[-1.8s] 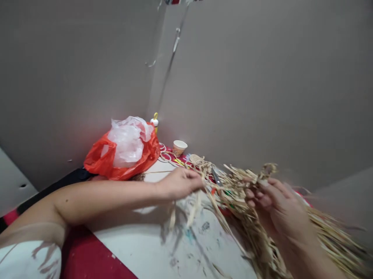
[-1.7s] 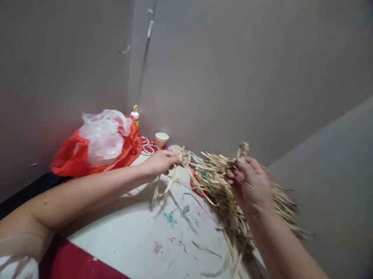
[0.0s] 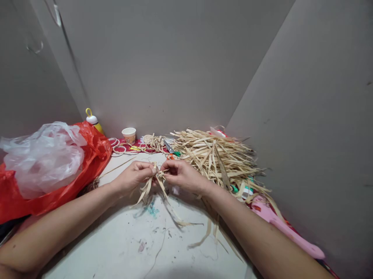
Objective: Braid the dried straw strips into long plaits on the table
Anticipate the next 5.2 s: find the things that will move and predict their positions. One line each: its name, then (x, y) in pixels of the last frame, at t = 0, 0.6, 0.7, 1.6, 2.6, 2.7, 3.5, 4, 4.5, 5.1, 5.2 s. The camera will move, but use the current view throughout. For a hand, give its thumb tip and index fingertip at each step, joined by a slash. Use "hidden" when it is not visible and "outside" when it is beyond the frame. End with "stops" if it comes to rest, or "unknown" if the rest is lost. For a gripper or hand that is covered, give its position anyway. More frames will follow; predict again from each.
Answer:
braided straw plait with loose ends: (159, 176) (157, 180) (158, 182) (158, 180) (162, 180) (161, 180) (163, 184) (164, 179) (163, 174) (164, 170) (165, 167)
left hand: (159, 171)/(158, 180) (160, 178)/(157, 187) (163, 180)/(157, 189) (161, 176)/(155, 186) (162, 179)/(156, 190) (162, 180)/(155, 190) (166, 183)/(159, 193) (164, 180)/(155, 189) (161, 175)/(153, 183) (144, 156)/(147, 157) (141, 154)/(144, 155)
right hand: (163, 178)/(161, 177) (162, 184)/(163, 181) (163, 186)/(162, 180) (165, 178)/(160, 178) (166, 173)/(165, 172) (168, 177)/(162, 174) (173, 186)/(173, 188) (171, 178)/(164, 173) (172, 164)/(168, 158) (193, 136)/(187, 141) (198, 132)/(195, 137)

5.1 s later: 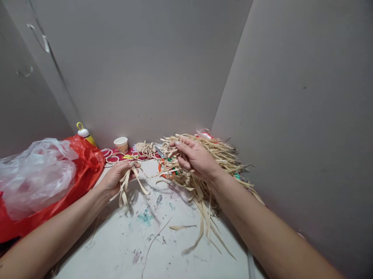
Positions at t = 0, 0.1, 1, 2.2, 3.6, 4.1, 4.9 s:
braided straw plait with loose ends: (153, 176) (154, 173) (160, 160) (147, 177) (150, 188) (149, 196) (147, 186)
left hand: (134, 165)/(138, 165) (131, 163)/(134, 164) (132, 164)/(135, 167) (147, 176)/(146, 183) (148, 186)/(150, 197) (148, 184)/(153, 193) (147, 178)/(147, 184)
right hand: (174, 142)/(171, 147) (178, 138)/(177, 143) (238, 125)/(245, 122) (156, 179)/(146, 179) (159, 184)/(163, 188) (150, 171)/(159, 179) (152, 170)/(158, 175)

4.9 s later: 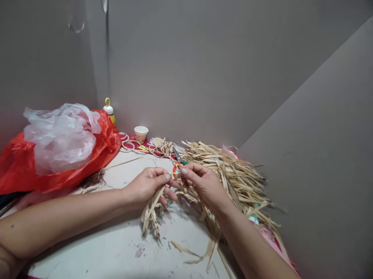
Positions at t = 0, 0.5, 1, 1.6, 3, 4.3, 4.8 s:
braided straw plait with loose ends: (172, 184) (176, 184) (175, 193) (173, 191) (175, 183) (185, 197) (184, 202)
left hand: (175, 177)/(173, 182) (174, 186)/(175, 195) (178, 188)/(175, 197) (176, 184)/(174, 191) (177, 174)/(172, 181) (179, 191)/(174, 200) (181, 200)/(170, 211)
right hand: (182, 169)/(184, 177) (179, 169)/(183, 178) (179, 167)/(179, 178) (179, 171)/(180, 177) (186, 169)/(181, 171) (190, 189)/(203, 199) (188, 197)/(202, 205)

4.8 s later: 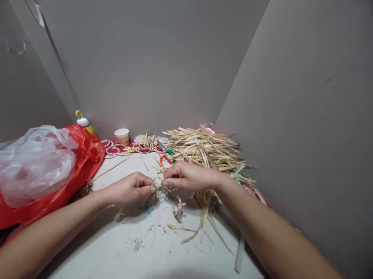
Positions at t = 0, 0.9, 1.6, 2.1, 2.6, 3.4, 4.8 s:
braided straw plait with loose ends: (163, 191) (157, 199) (154, 204) (157, 185) (151, 176) (148, 172) (148, 170)
left hand: (160, 190)/(153, 203) (155, 203)/(160, 206) (160, 208)/(163, 211) (156, 177)/(151, 173) (152, 170)/(145, 168) (147, 165)/(146, 163) (149, 170)/(146, 158)
right hand: (166, 185)/(180, 188) (162, 195)/(173, 201) (159, 200)/(162, 210) (167, 170)/(168, 171) (152, 170)/(151, 167) (156, 169)/(151, 167) (156, 170)/(154, 162)

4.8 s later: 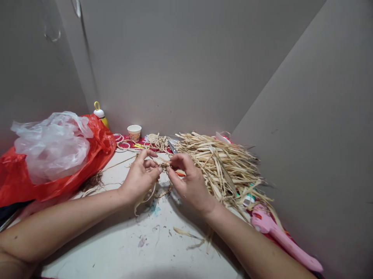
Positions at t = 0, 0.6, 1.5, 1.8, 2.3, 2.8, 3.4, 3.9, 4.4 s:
braided straw plait with loose ends: (163, 168) (163, 167) (164, 171) (162, 170) (163, 169) (164, 169) (165, 171) (166, 173) (168, 178)
left hand: (164, 169)/(161, 157) (163, 167)/(160, 161) (166, 171)/(163, 167) (165, 169)/(162, 167) (162, 170)/(162, 164) (163, 171)/(165, 168) (167, 169)/(163, 168) (166, 171)/(170, 166) (169, 176)/(172, 168)
right hand: (170, 170)/(170, 162) (168, 170)/(171, 161) (166, 173)/(167, 169) (169, 171)/(165, 169) (171, 169)/(170, 172) (168, 167)/(169, 163) (168, 164)/(165, 156) (172, 161)/(172, 165) (175, 158)/(177, 163)

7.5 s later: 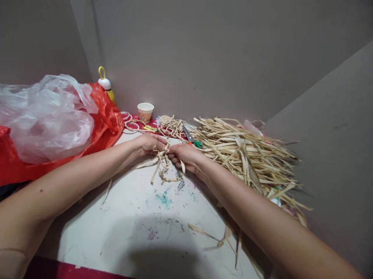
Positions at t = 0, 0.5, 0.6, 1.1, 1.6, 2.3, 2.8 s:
braided straw plait with loose ends: (164, 159) (166, 160) (165, 160) (164, 159) (168, 163) (169, 162) (173, 162)
left hand: (167, 150)/(169, 144) (167, 152)/(171, 146) (166, 153)/(170, 146) (163, 151)/(168, 147) (168, 152)/(173, 146) (169, 145)/(171, 146) (173, 151)/(173, 153)

